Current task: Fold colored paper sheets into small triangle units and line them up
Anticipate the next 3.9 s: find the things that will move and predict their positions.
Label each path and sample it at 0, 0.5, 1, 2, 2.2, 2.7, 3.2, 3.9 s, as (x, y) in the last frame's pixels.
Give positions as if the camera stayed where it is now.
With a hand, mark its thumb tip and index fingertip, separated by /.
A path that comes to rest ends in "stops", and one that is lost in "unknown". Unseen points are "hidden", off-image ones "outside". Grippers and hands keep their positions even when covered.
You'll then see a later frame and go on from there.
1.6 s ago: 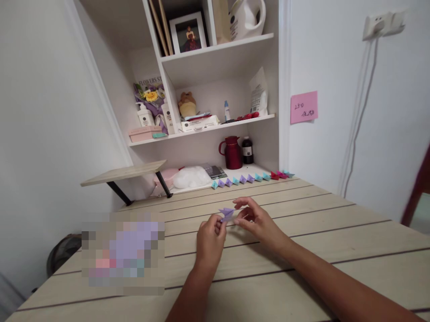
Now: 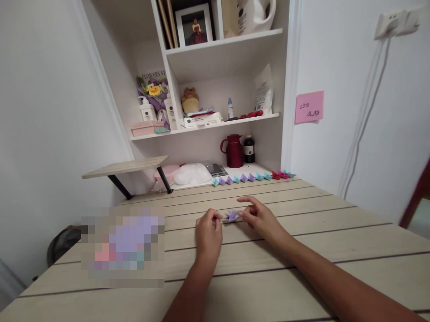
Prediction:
small folded purple paper: (232, 216) (234, 222) (226, 226) (229, 218) (227, 219) (227, 215) (228, 214) (232, 217)
left hand: (216, 221)/(222, 221) (221, 227)/(222, 224) (230, 234)/(227, 227) (227, 227)/(220, 212) (227, 224)/(228, 223) (225, 223)/(227, 225) (228, 219)/(230, 224) (228, 223)/(223, 211)
right hand: (239, 215)/(237, 206) (251, 228)/(237, 214) (236, 224)/(232, 224) (236, 218)/(234, 220) (234, 219)/(231, 221) (235, 216)/(237, 209) (234, 219)/(234, 222) (232, 220)/(235, 223)

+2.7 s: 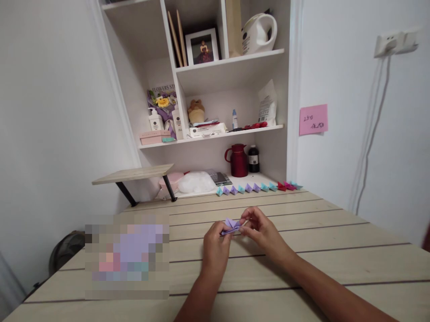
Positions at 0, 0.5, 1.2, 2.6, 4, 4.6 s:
small folded purple paper: (232, 226) (234, 225) (237, 229) (235, 234) (236, 237) (241, 236)
left hand: (230, 234)/(232, 236) (234, 231)/(235, 236) (234, 235)/(228, 222) (231, 226)/(235, 226) (234, 233)/(238, 234) (235, 230)/(240, 232)
right hand: (240, 228)/(243, 220) (240, 230)/(240, 234) (238, 232)/(241, 235) (238, 233)/(233, 215) (240, 237)/(229, 231) (245, 234)/(242, 235)

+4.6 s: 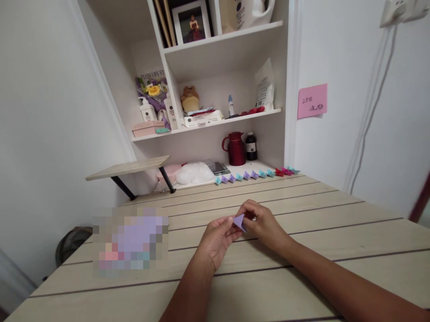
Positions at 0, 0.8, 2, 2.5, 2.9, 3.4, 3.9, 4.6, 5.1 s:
small folded purple paper: (239, 222) (237, 225) (236, 223) (232, 219) (232, 213) (232, 211) (236, 217) (238, 224) (237, 227)
left hand: (233, 217)/(238, 218) (236, 221)/(235, 220) (235, 222)/(235, 219) (231, 218)/(224, 208) (237, 220)/(233, 216) (236, 218)/(236, 223) (234, 222)/(238, 225) (233, 224)/(236, 225) (231, 226)/(233, 227)
right hand: (243, 220)/(241, 221) (239, 223)/(233, 213) (238, 225)/(241, 226) (234, 218)/(241, 230) (234, 215)/(241, 228) (235, 215)/(238, 227) (239, 218)/(239, 216) (239, 227)/(241, 227) (241, 223)/(241, 226)

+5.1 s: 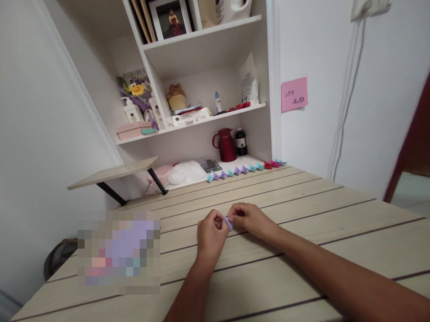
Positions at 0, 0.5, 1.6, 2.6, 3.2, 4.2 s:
small folded purple paper: (228, 223) (227, 223) (229, 229) (219, 227) (226, 225) (225, 222)
left hand: (222, 223)/(224, 224) (222, 223)/(224, 225) (220, 224)/(222, 225) (216, 227)/(214, 221) (222, 228)/(224, 230) (222, 223)/(223, 226)

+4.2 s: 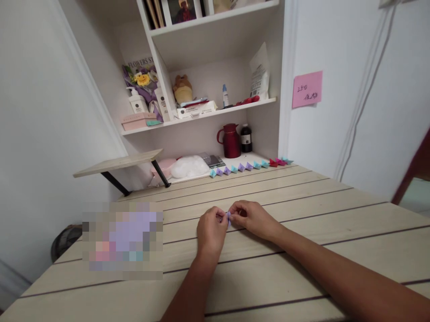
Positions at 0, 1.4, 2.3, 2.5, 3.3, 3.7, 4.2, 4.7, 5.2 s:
left hand: (225, 217)/(226, 220) (226, 216)/(229, 218) (216, 218)/(218, 219) (219, 220)/(221, 221) (221, 222)/(224, 222) (224, 220)/(227, 220) (226, 222)/(232, 216) (224, 224)/(233, 218) (224, 227)/(233, 222)
right hand: (233, 218)/(231, 218) (234, 214)/(231, 216) (242, 209)/(239, 212) (241, 213)/(238, 215) (240, 220)/(234, 214) (240, 220)/(235, 218) stops

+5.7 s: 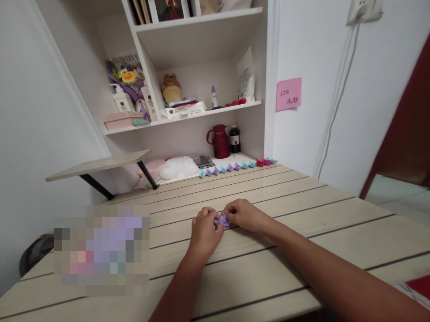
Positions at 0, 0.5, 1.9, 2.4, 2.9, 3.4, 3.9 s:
small folded purple paper: (223, 221) (225, 222) (217, 207) (221, 207) stops
left hand: (219, 224)/(221, 222) (218, 223)/(224, 221) (215, 215)/(213, 218) (214, 217)/(215, 220) (216, 217)/(218, 221) (215, 213)/(215, 218) (217, 211)/(215, 219)
right hand: (230, 218)/(224, 221) (231, 221)/(227, 221) (225, 214)/(232, 214) (230, 215)/(224, 202) (230, 216)/(224, 213) (224, 211)/(229, 211) (223, 213)/(229, 207)

